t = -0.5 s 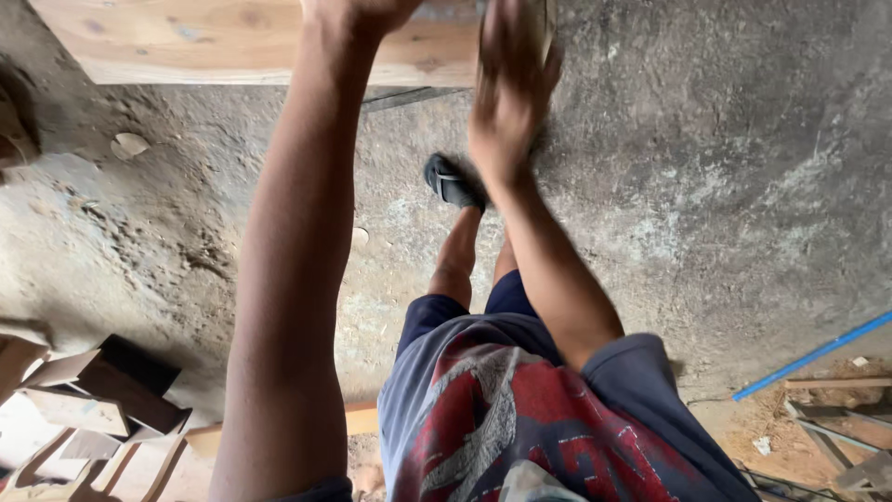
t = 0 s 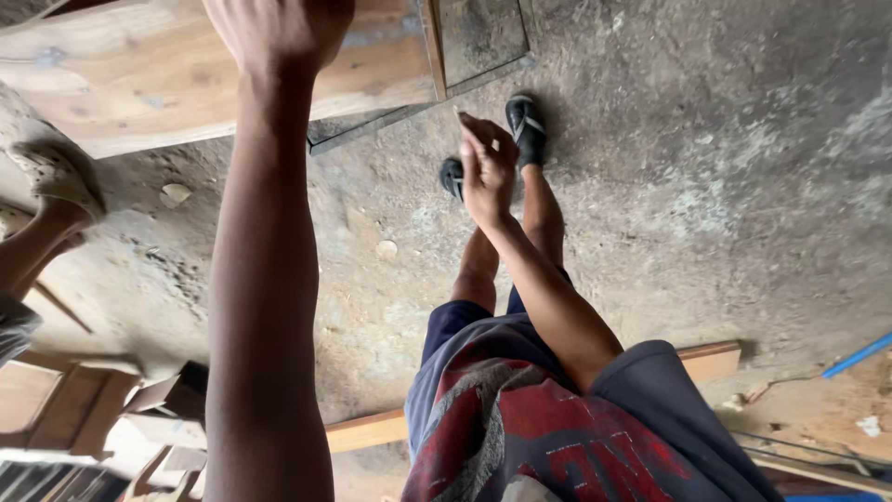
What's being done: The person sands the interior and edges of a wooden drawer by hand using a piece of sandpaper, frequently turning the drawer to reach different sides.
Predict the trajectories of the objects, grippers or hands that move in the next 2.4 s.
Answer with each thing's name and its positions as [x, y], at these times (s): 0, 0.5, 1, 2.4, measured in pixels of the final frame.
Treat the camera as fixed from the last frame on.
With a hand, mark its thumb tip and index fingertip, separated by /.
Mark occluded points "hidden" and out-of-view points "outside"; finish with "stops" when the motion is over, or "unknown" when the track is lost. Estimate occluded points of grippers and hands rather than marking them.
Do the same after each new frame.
wooden drawer: hidden [265, 58] [344, 23] [299, 143]
piece of sandpaper: [477, 130] [485, 39] [471, 4] [428, 97]
right hand: [462, 134]/[461, 115] [488, 70]/[465, 43] [491, 4]/outside [434, 110]/[420, 83]

